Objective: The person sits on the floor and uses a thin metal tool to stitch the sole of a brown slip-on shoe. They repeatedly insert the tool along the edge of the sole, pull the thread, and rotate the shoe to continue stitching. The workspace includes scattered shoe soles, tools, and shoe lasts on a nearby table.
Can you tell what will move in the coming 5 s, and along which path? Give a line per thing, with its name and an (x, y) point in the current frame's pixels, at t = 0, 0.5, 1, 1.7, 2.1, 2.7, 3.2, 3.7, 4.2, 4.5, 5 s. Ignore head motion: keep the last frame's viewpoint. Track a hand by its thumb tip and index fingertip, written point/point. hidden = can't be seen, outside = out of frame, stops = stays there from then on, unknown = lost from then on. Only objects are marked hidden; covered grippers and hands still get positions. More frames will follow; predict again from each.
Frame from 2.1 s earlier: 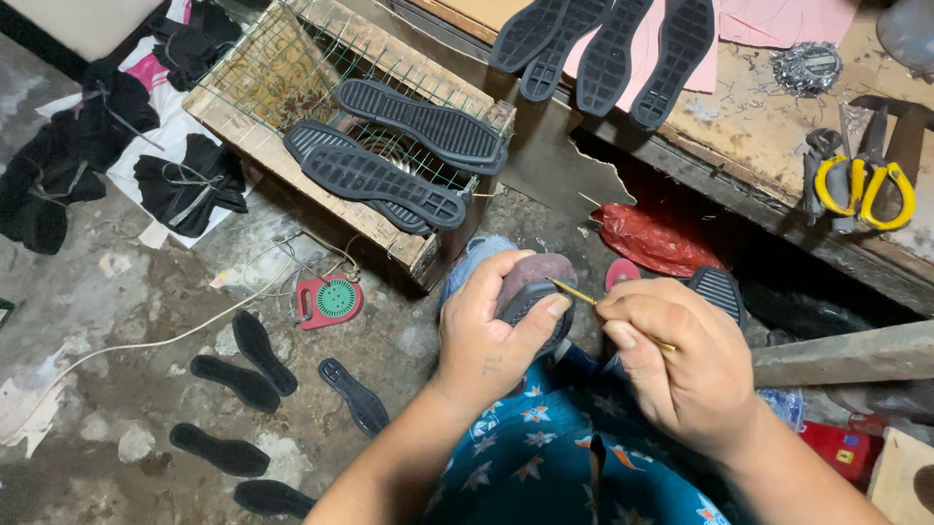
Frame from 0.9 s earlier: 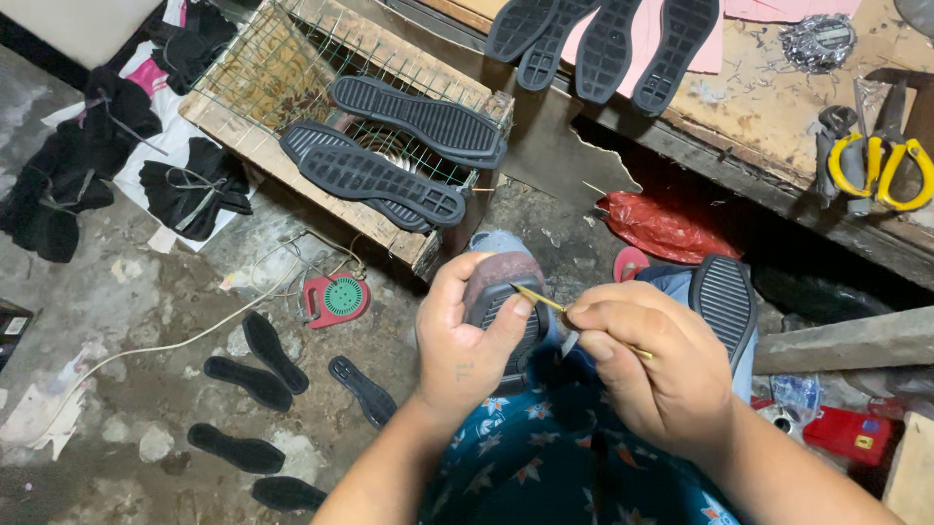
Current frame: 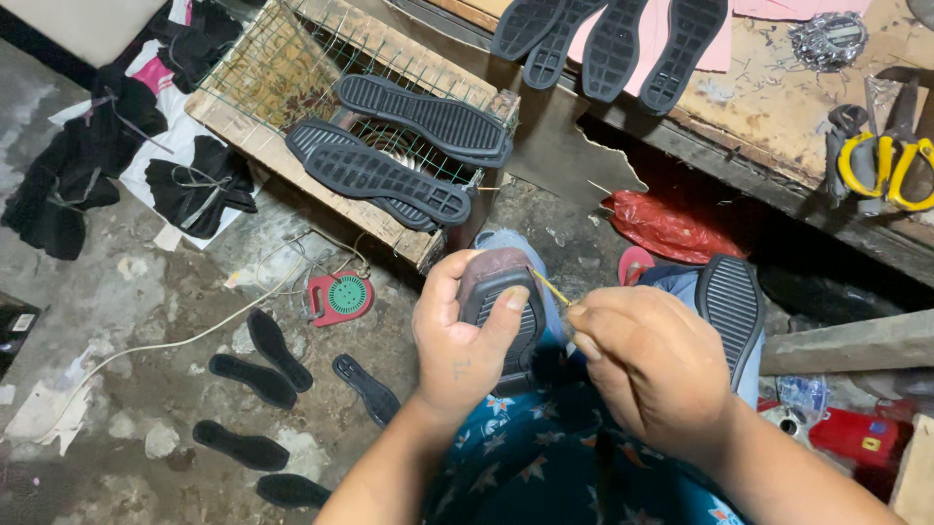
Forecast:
brown slip-on shoe: (495, 268) (488, 259) (471, 263) (467, 267) (498, 243) (563, 253) (563, 253) (563, 254) (562, 254) (563, 243) (567, 287)
black rubber sole: (509, 327) (494, 322) (473, 318) (453, 305) (521, 309) (573, 275) (582, 268) (582, 270) (583, 272) (569, 297) (560, 255)
thin brass-colored tool: (565, 302) (536, 303) (521, 315) (513, 334) (614, 316) (600, 308) (611, 297) (626, 284) (655, 255) (638, 232) (653, 190)
left hand: (520, 293)/(493, 257) (492, 280)/(468, 251) (446, 267)/(430, 246) (420, 249)/(414, 233) (530, 254)/(506, 228) (604, 271)/(559, 238) (601, 275)/(564, 235) (604, 272)/(565, 238) (607, 278)/(572, 241) (605, 287)/(540, 213) (538, 337)/(510, 274)
right hand: (581, 340)/(577, 318) (551, 351)/(545, 322) (538, 364)/(531, 337) (529, 372)/(521, 349) (618, 325)/(619, 308) (596, 315)/(601, 302) (603, 298)/(611, 290) (620, 286)/(631, 281) (683, 265)/(665, 239) (597, 247)/(586, 216) (616, 188)/(619, 209)

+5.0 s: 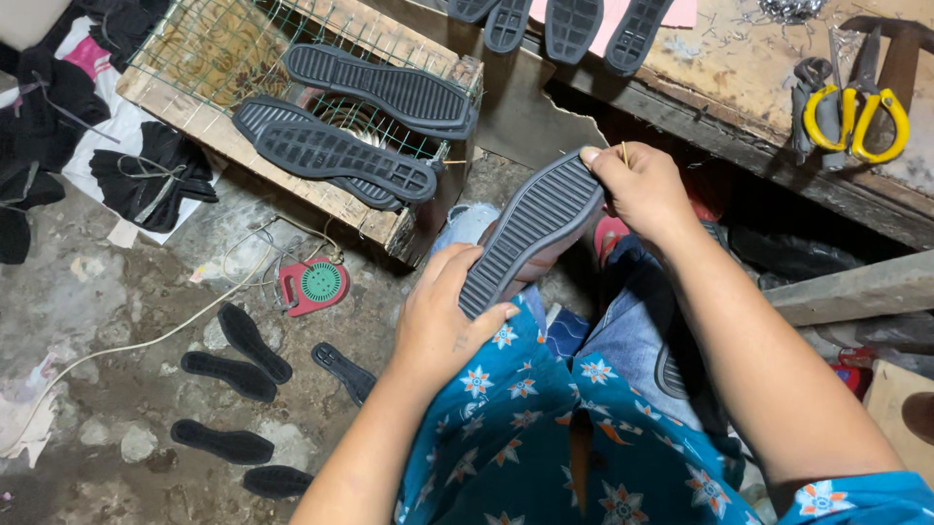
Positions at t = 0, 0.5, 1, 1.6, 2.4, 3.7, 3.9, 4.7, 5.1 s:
brown slip-on shoe: (540, 260) (541, 264) (542, 267) (554, 253) (597, 269) stops
black rubber sole: (531, 227) (532, 232) (536, 237) (572, 273) (615, 287) stops
thin brass-colored tool: (625, 153) (629, 161) (629, 166) (672, 215) (701, 259) (611, 299) (614, 297) (618, 297) (656, 285)
left hand: (512, 314)/(480, 250) (502, 309)/(478, 259) (512, 316)/(485, 270) (538, 310)/(527, 243) (599, 313)/(642, 281) (599, 325)/(612, 298) (597, 326)/(619, 297) (596, 324)/(618, 294) (596, 324)/(633, 286)
right hand: (587, 153)/(590, 175) (592, 158)/(593, 182) (593, 163)/(593, 182) (640, 222)/(628, 204) (674, 268)/(660, 250) (624, 315)/(617, 304) (631, 310)/(624, 301) (632, 311)/(628, 300) (662, 294)/(659, 286)

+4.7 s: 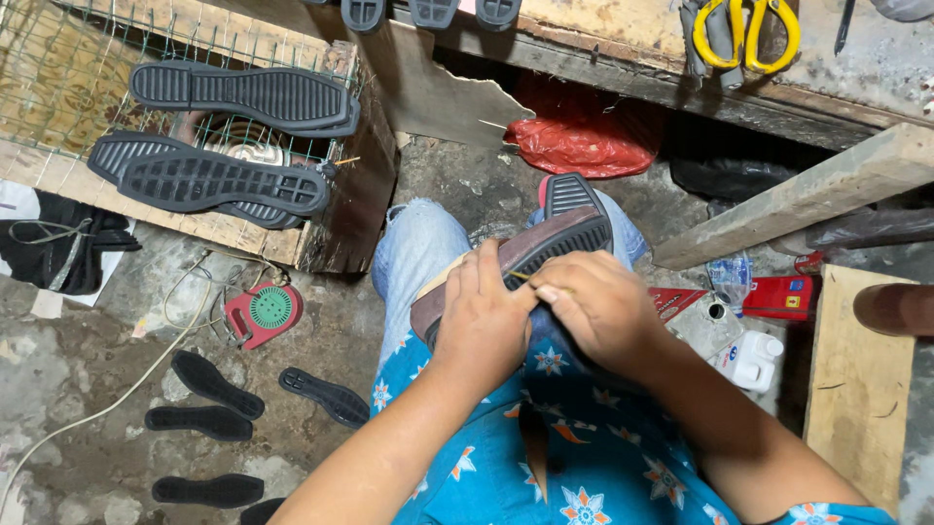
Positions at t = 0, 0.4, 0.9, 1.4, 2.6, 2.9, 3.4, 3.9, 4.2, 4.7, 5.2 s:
brown slip-on shoe: (509, 251) (508, 252) (510, 250) (516, 247) (522, 242) (521, 241) (496, 248) (473, 256) stops
black rubber sole: (534, 260) (528, 267) (530, 266) (538, 262) (544, 255) (543, 255) (536, 257) (492, 273) (482, 277) (478, 282) (472, 284)
thin brass-colored tool: (531, 279) (569, 256) (584, 251) (605, 238) (619, 228) (626, 224) hidden hidden hidden (514, 260) (497, 264)
left hand: (524, 309)/(540, 271) (523, 309)/(551, 260) (524, 312)/(554, 256) (528, 310)/(558, 253) (531, 304)/(562, 250) (530, 303)/(561, 249) (512, 297)/(519, 231) (468, 336)/(420, 275) (456, 317)/(424, 274) stops
right hand: (549, 292)/(542, 280) (578, 265)/(573, 257) (595, 256)/(589, 249) (619, 244)/(609, 239) (632, 232)/(623, 227) (640, 229)/(632, 224) (560, 249)/(563, 207) (548, 243)/(551, 205) (541, 247)/(544, 207) (532, 257)/(516, 249) (502, 269)/(491, 265)

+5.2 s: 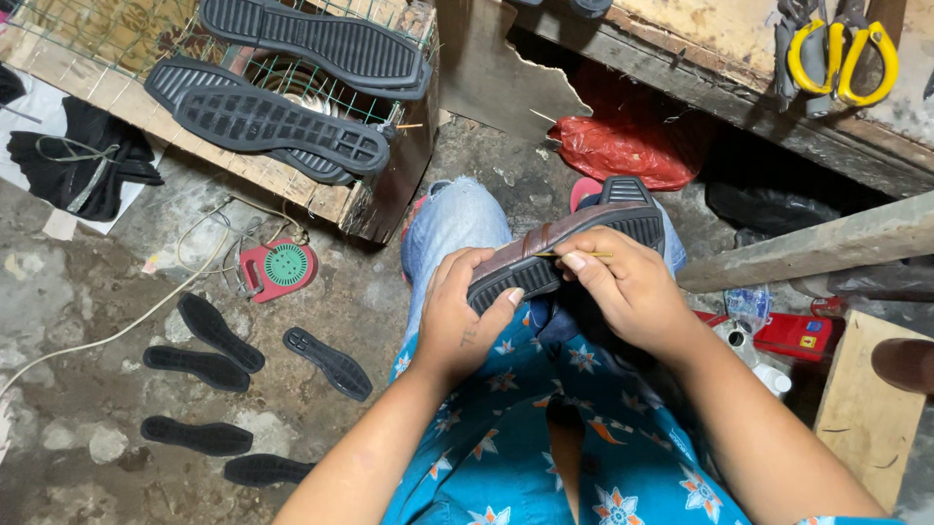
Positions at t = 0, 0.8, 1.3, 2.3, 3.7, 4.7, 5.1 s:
brown slip-on shoe: (540, 241) (540, 246) (540, 255) (592, 222) (483, 114) (461, 106) (498, 158)
black rubber sole: (549, 270) (555, 264) (552, 282) (653, 305) (740, 304) stops
thin brass-colored tool: (572, 254) (548, 271) hidden hidden hidden (645, 304) (673, 228)
left hand: (514, 295)/(491, 255) (513, 302)/(485, 256) (518, 314)/(493, 265) (574, 276)/(582, 189) (476, 122)/(500, 63) (457, 133)/(463, 53) (527, 205)/(499, 123)
right hand: (577, 259)/(564, 253) (549, 279)/(540, 268) (620, 252)/(610, 233) (720, 304)/(725, 289) (622, 316)/(606, 300) (613, 310)/(611, 314) (643, 256)/(648, 179)

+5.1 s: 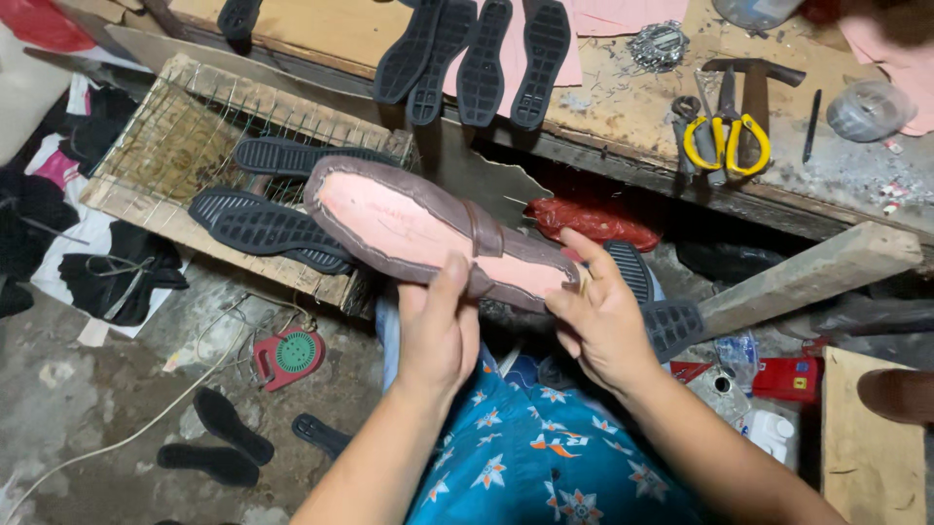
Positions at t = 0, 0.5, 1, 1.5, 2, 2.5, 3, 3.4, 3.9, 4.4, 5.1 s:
brown slip-on shoe: (442, 238) (496, 328) (447, 334) (399, 306) (419, 312) (386, 283) (385, 287) (385, 289) (389, 285) (396, 285) (423, 275)
black rubber sole: (661, 331) (661, 331) (576, 362) (591, 339) (474, 301) (410, 340) (414, 342) (418, 342) (420, 338) (424, 339) (444, 343)
thin brass-colored tool: (581, 276) (541, 255) hidden hidden hidden (453, 310) (451, 317) (453, 319) (454, 319) (451, 309) (446, 292)
left hand: (457, 266)/(439, 214) (487, 346)/(491, 246) (463, 315)/(411, 232) (406, 288)/(353, 212) (428, 288)/(381, 215) (423, 282)/(369, 222) (432, 303)/(373, 226) (431, 302)/(377, 229) (434, 295)/(379, 228) (437, 293)/(383, 230) (461, 290)/(405, 224)
right hand: (558, 298)/(562, 242) (520, 300)/(496, 246) (580, 379)/(561, 324) (599, 354)/(602, 322) (477, 314)/(494, 287) (414, 336)/(440, 274) (423, 336)/(437, 274) (423, 335)/(434, 269) (425, 337)/(435, 264) (435, 335)/(444, 262) (452, 301)/(448, 291)

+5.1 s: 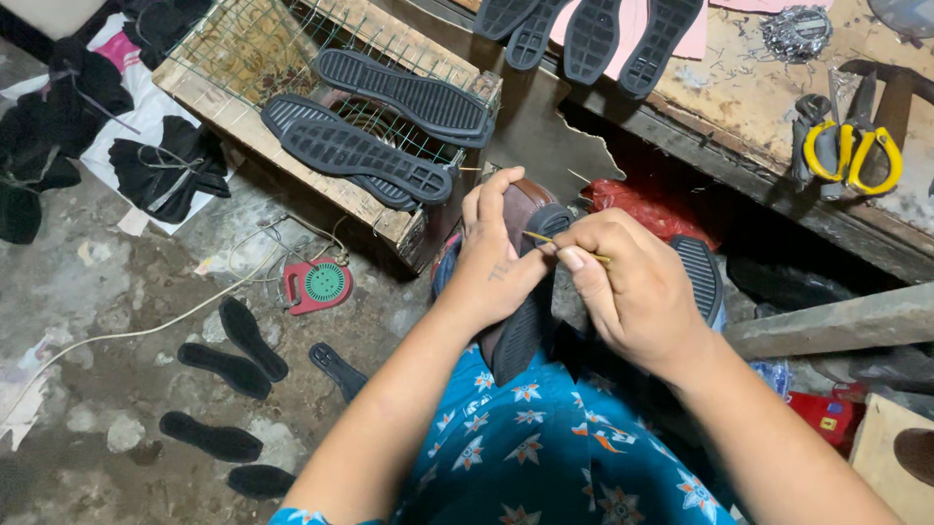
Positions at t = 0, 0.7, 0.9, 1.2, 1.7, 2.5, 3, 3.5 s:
brown slip-on shoe: (517, 226) (520, 223) (519, 225) (519, 226) (517, 228) (505, 268) (509, 265) (527, 288)
black rubber sole: (530, 300) (531, 300) (530, 301) (532, 299) (533, 299) (644, 279) (696, 337) (694, 312)
thin brass-colored tool: (565, 245) (576, 237) (576, 239) (584, 232) (660, 259) (704, 291) (719, 302) (716, 304)
left hand: (552, 250)/(512, 167) (564, 249)/(517, 168) (564, 250)/(515, 170) (558, 255)/(516, 172) (559, 258)/(513, 172) (465, 188)/(497, 167) (526, 227)/(488, 159) (549, 253)/(500, 171)
right hand: (569, 256)/(568, 243) (577, 245)/(579, 235) (578, 245)/(580, 236) (589, 239)/(588, 228) (638, 247)/(627, 245) (650, 271)/(653, 259) (682, 324)/(720, 311) (666, 328)/(714, 294)

